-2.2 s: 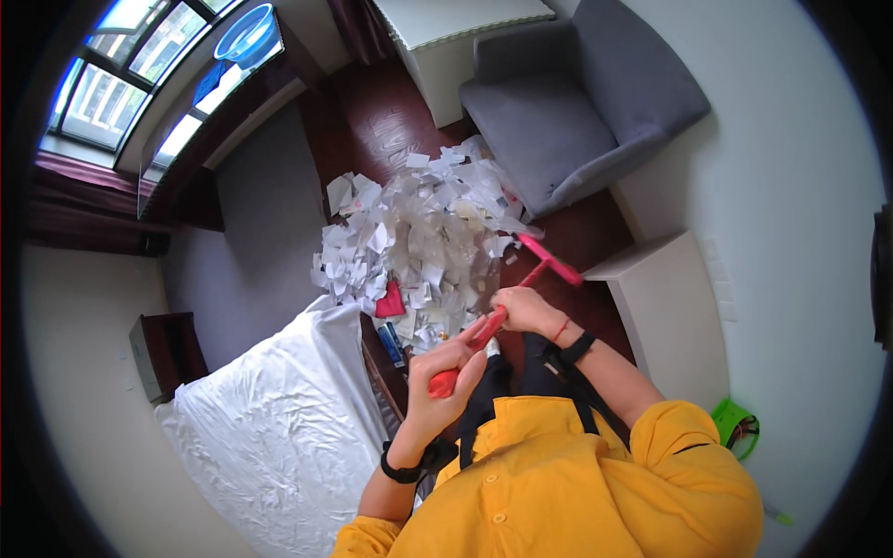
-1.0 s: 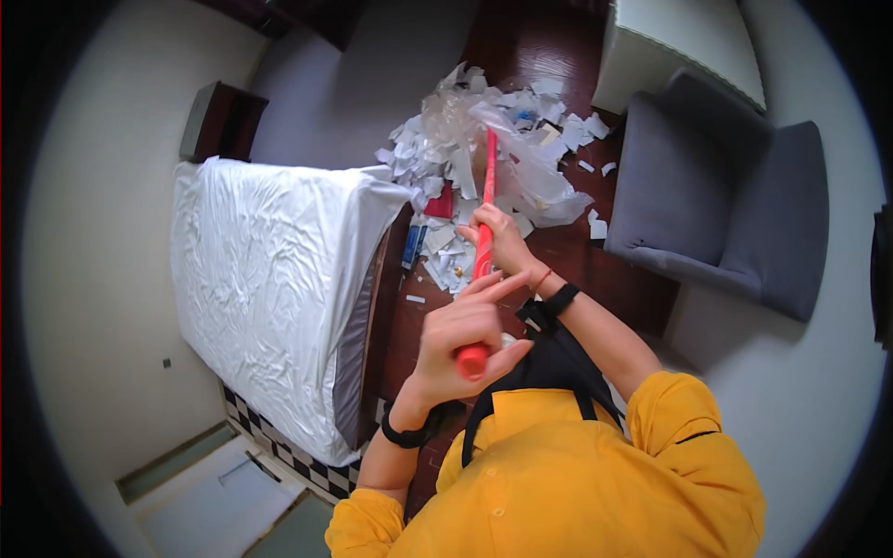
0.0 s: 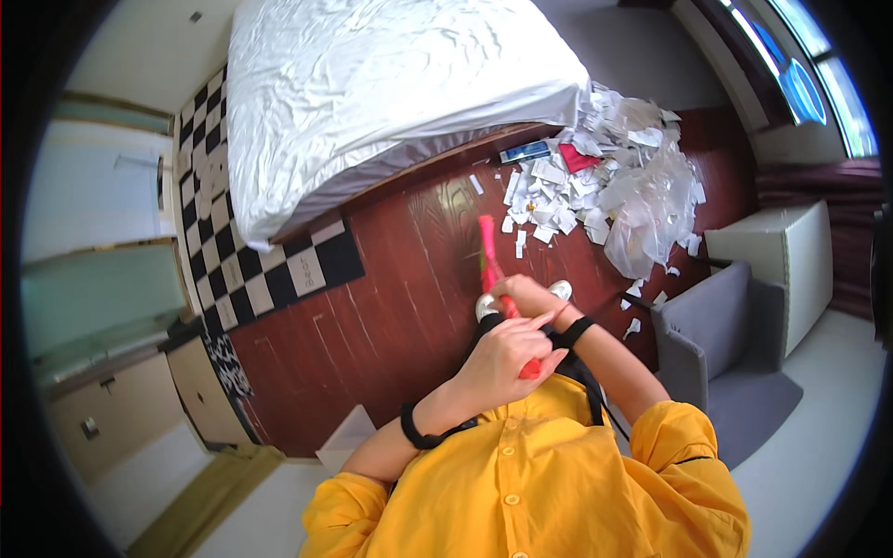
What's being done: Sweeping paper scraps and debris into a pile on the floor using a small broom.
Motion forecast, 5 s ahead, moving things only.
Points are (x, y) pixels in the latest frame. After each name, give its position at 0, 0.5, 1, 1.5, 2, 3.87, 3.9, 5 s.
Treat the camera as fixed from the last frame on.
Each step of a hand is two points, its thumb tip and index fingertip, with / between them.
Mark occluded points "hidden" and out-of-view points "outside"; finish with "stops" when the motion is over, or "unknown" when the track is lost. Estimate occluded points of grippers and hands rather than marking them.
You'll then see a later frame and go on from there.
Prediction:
red broom: (500, 283) (513, 278) (490, 338) (581, 271) (599, 276) (490, 139) (497, 137) (608, 122)
pile of white paper scraps: (579, 188) (555, 211) (588, 176) (588, 176) (588, 176) (588, 176) (588, 176) (619, 153)
crumpled clear plastic bag: (631, 119) (631, 119) (631, 119) (631, 119) (631, 119) (631, 119) (631, 119) (641, 31)
blue toothpaste box: (525, 151) (525, 151) (525, 151) (525, 151) (525, 151) (525, 151) (525, 151) (616, 90)
red packet: (578, 158) (578, 158) (578, 158) (578, 158) (578, 158) (578, 158) (578, 158) (603, 125)
left hand: (559, 354)/(532, 359) (534, 391)/(509, 403) (566, 384)/(547, 409) (650, 344)/(631, 359) (628, 248)/(620, 248) (589, 161)/(570, 168) (595, 157)/(575, 163) (658, 125)/(642, 129)
right hand: (493, 308)/(499, 304) (510, 313)/(523, 303) (478, 370)/(488, 361) (550, 295)/(565, 294) (544, 257)/(545, 263) (486, 180)/(500, 174) (493, 177)/(507, 171) (577, 155)/(590, 158)

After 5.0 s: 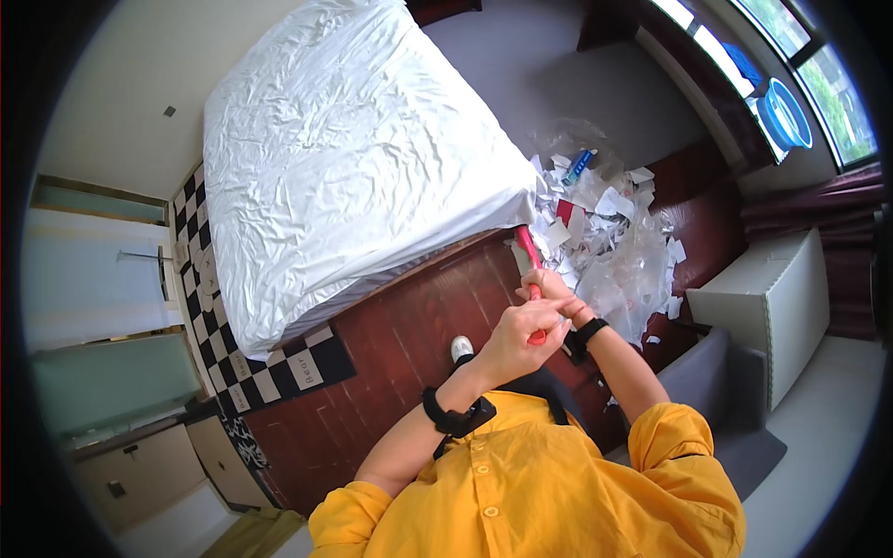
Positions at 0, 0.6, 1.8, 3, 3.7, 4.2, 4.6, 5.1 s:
red broom: (534, 279) (507, 277) (497, 285) (619, 399) (574, 376) (607, 235) (614, 170) (625, 251)
pile of white paper scraps: (589, 230) (590, 232) (590, 232) (590, 232) (590, 232) (614, 212) (640, 183) (702, 168)
crumpled clear plastic bag: (575, 146) (581, 145) (581, 145) (581, 145) (581, 145) (581, 145) (668, 116) (604, 97)
blue toothpaste box: (579, 165) (584, 161) (584, 161) (584, 161) (584, 161) (584, 161) (595, 120) (597, 111)
red packet: (565, 212) (582, 209) (582, 209) (582, 209) (582, 209) (582, 209) (586, 128) (592, 134)
left hand: (563, 323)/(540, 336) (545, 324)/(530, 336) (529, 320)/(541, 314) (675, 364)/(671, 371) (575, 360)/(569, 354) (592, 255)/(584, 243) (601, 237)/(593, 219) (604, 229)/(593, 192)
right hand: (517, 293)/(532, 293) (487, 304)/(498, 305) (487, 313)/(488, 310) (578, 357)/(581, 352) (535, 361)/(537, 363) (564, 231)/(565, 244) (560, 166)/(562, 179) (556, 232)/(559, 247)

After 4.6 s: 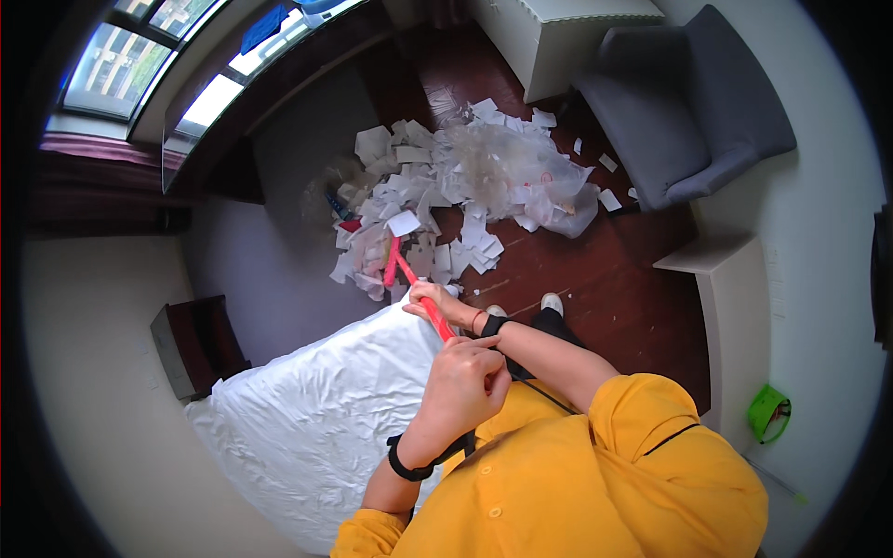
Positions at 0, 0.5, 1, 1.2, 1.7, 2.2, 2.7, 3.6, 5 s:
red broom: (412, 276) (509, 284) (432, 287) (446, 298) (437, 285) (480, 299) (472, 279) (549, 171) (568, 158)
pile of white paper scraps: (419, 209) (412, 210) (403, 209) (399, 212) (390, 216) (375, 219) (375, 219) (432, 181) (409, 219)
translucent plastic bag with red print: (533, 179) (533, 179) (533, 179) (533, 179) (533, 179) (533, 179) (533, 179) (485, 168) (389, 192)
crumpled clear plastic bag: (335, 193) (310, 189) stops
left hand: (504, 366)/(486, 382) (505, 409)/(470, 431) (485, 363)/(466, 392) (485, 418)/(457, 449) (520, 391)/(505, 403) (495, 401)/(468, 416) (486, 456)/(435, 450) (588, 221)/(579, 227) (545, 154)/(548, 171)
right hand: (404, 308)/(418, 305) (477, 328)/(493, 321) (417, 324)/(429, 318) (429, 341)/(441, 336) (431, 319)/(441, 313) (463, 337)/(474, 332) (464, 329)/(472, 323) (513, 218)/(523, 216) (547, 191)/(555, 193)

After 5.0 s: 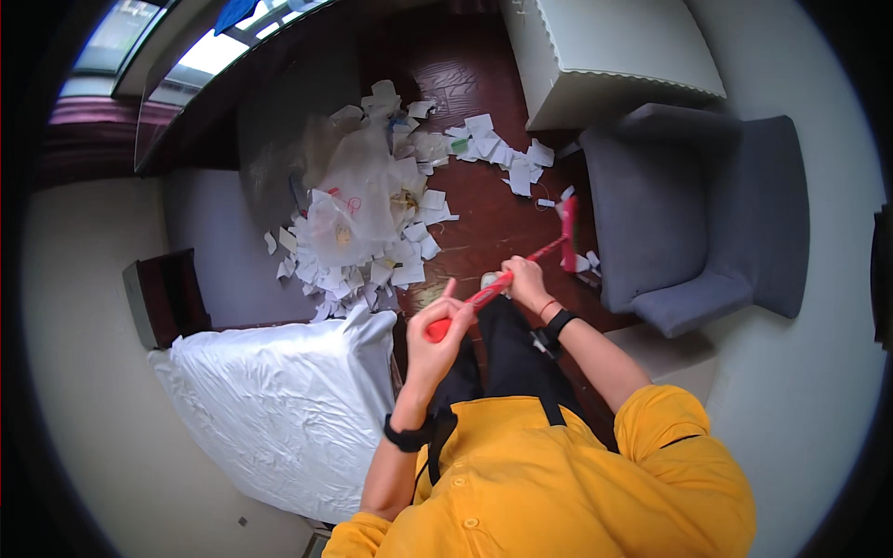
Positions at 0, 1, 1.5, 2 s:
red broom: (519, 269) (454, 274) (470, 271) (510, 293)
left hand: (466, 307)/(462, 327) (425, 465)/(420, 459) unknown
right hand: (496, 274)/(505, 277) (445, 297)/(460, 293) (467, 297)/(486, 288) (504, 296)/(515, 300)

